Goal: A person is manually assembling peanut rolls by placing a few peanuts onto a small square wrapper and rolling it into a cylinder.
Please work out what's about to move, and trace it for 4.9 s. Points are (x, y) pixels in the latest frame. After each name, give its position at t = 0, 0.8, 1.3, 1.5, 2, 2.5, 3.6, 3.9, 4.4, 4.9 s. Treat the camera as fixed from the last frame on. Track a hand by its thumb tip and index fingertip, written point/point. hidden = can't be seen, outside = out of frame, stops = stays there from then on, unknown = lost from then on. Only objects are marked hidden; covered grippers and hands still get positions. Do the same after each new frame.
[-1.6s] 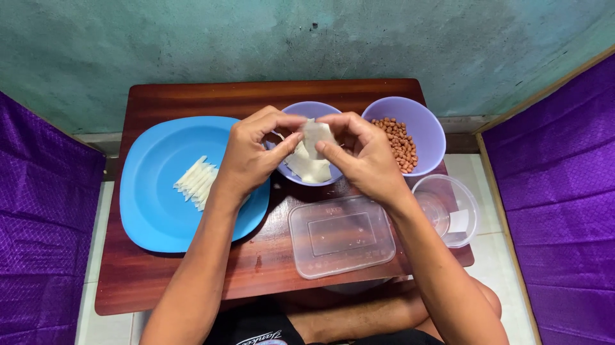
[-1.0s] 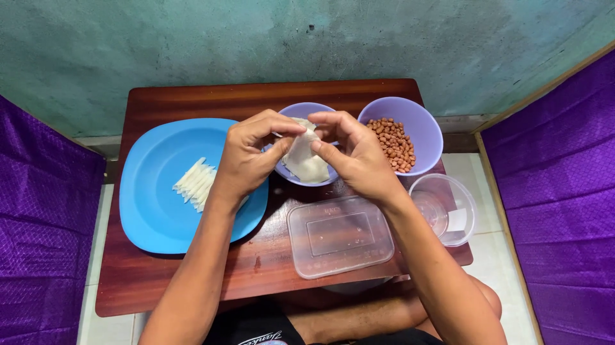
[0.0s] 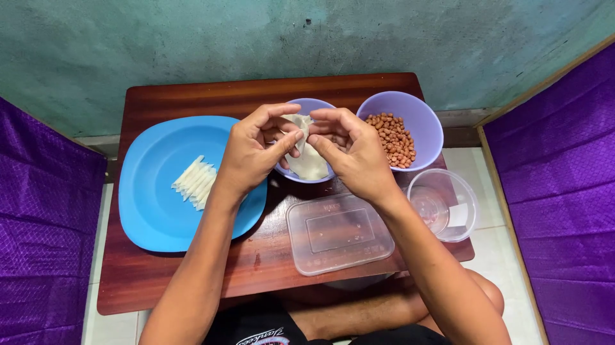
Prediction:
small square white wrapper: (299, 135) (308, 140) (307, 133) (296, 130) (283, 126) (311, 160) (324, 146) (325, 157) stops
small square white wrapper: hidden hidden (319, 128) (324, 129) (345, 114) hidden hidden (334, 140) stops
left hand: (298, 135)/(298, 108) (300, 136)/(301, 109) (289, 130)/(288, 105) (281, 124)/(279, 100) (273, 121)/(276, 98) (299, 147)/(311, 122) (324, 153)/(321, 117) (323, 160)/(319, 123) (326, 163)/(324, 126) (325, 165)/(329, 129)
right hand: (311, 139)/(312, 110) (316, 137)/(319, 112) (330, 131)/(332, 111) (335, 131)/(338, 113) (347, 126)/(343, 113) (325, 157)/(322, 124) (337, 154)/(340, 140) (334, 164)/(344, 142) (334, 164)/(343, 145) (332, 164)/(339, 147)

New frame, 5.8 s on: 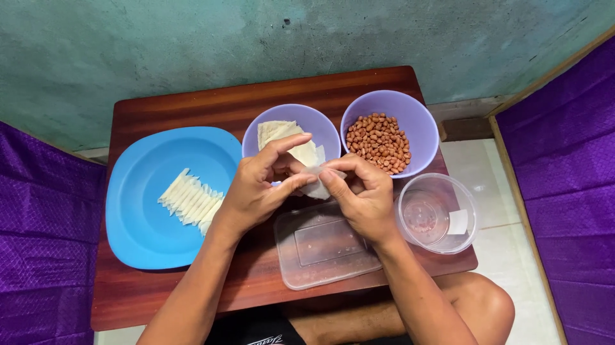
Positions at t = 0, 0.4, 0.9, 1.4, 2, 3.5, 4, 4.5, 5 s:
left hand: (309, 178)/(309, 135) (308, 177)/(313, 147) (316, 178)/(318, 180) (308, 166)/(320, 166) (303, 168)/(312, 171) (312, 179)/(315, 156) (315, 177)/(316, 171) (316, 177)/(317, 176) (307, 170)/(310, 166)
right hand: (321, 176)/(319, 173) (323, 171)/(323, 165) (327, 173)/(326, 171) (335, 165)/(326, 167) (342, 163)/(333, 164) (320, 175)/(319, 166) (328, 168)/(324, 160) (326, 171)/(324, 164) (334, 167)/(331, 157)

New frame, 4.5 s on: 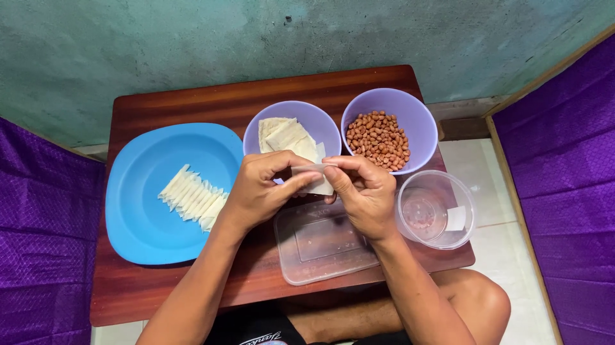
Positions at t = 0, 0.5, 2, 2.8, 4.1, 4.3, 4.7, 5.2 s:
small square white wrapper: (314, 178) (319, 177) (321, 176) (314, 183) (323, 176) (325, 169) (322, 166) (321, 178)
left hand: (317, 174)/(318, 173) (309, 167)/(312, 163) (316, 181)/(323, 177) (313, 170)/(316, 171) (315, 177)/(320, 173) (313, 177)/(321, 169) (317, 176)/(319, 166) (313, 169)/(317, 141)

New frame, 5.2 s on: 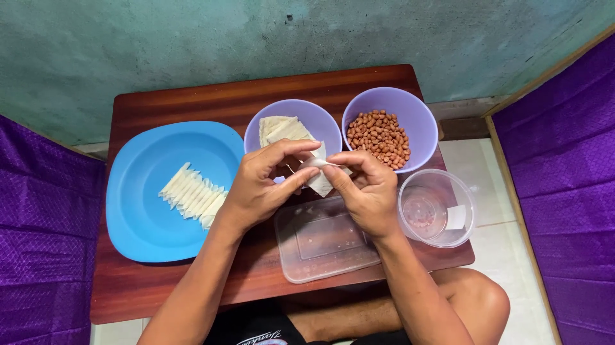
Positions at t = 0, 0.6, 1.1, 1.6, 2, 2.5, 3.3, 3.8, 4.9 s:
small square white wrapper: (321, 176) (324, 171) (330, 231) (326, 237) (329, 237) (329, 236) (334, 231) stops
left hand: (313, 167)/(317, 139) (313, 159)/(316, 122) (324, 232)/(326, 209) (324, 247)/(321, 233) (325, 244)/(322, 231) (324, 242)/(320, 234) (355, 145)/(355, 134) (354, 146)/(350, 145) (357, 148)/(353, 145)
right hand: (325, 170)/(328, 159) (333, 156)/(342, 145) (342, 224)/(345, 216) (337, 236)/(331, 233) (339, 235)/(335, 229) (342, 235)/(333, 229) (404, 148)/(396, 133) (389, 141)/(378, 135) (390, 134)/(384, 124)

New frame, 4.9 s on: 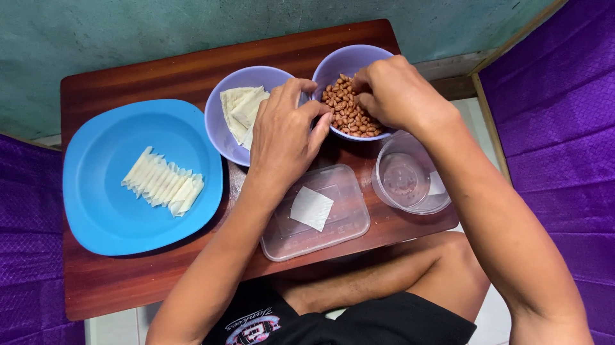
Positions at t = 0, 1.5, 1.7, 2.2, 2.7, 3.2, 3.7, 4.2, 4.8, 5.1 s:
a few peanuts: hidden (352, 152) (330, 202) (322, 208) (316, 214) (311, 218) (309, 220) hidden hidden hidden
left hand: (328, 116)/(324, 114) (329, 115)/(326, 109) (327, 150)/(327, 141) (306, 230)/(309, 219) (308, 227)/(310, 217) (307, 223)/(310, 216) stops
right hand: (366, 99)/(360, 87) (362, 156)/(356, 149) (344, 212)/(332, 201) (315, 222)/(311, 217) (313, 219)/(310, 217) (319, 220)/(312, 216) (317, 222)/(314, 219) (314, 220)/(314, 217) (320, 226)/(318, 223) (319, 226)/(316, 223)

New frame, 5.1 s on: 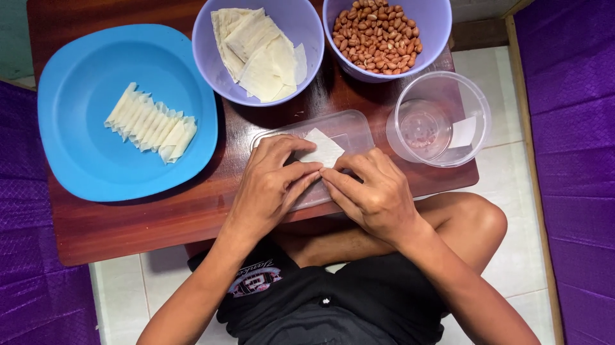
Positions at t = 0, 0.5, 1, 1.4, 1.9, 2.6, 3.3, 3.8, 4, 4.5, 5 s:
small square white wrapper: (322, 149) (321, 147) (320, 146) (318, 147) (316, 144) (316, 143) (312, 142) (314, 143) (313, 142) (315, 149) (318, 147)
left hand: (319, 172)/(322, 167) (316, 172)/(319, 162) (317, 168)/(317, 164) (316, 169)/(317, 166) (316, 165)/(315, 161) (315, 165)/(314, 157) (313, 162)/(309, 158) (313, 159)/(308, 155) (312, 159)/(309, 154) (315, 167)/(310, 162) (312, 161)/(308, 158)
right hand: (328, 178)/(325, 174) (327, 169)/(322, 166) (326, 166)/(324, 164) (326, 164)/(323, 164) (324, 158)/(325, 157) (325, 159)/(322, 160) (321, 154)/(324, 158) (323, 155)/(324, 156) (321, 155)/(321, 152) (323, 159)/(324, 158) (321, 156)/(320, 154)

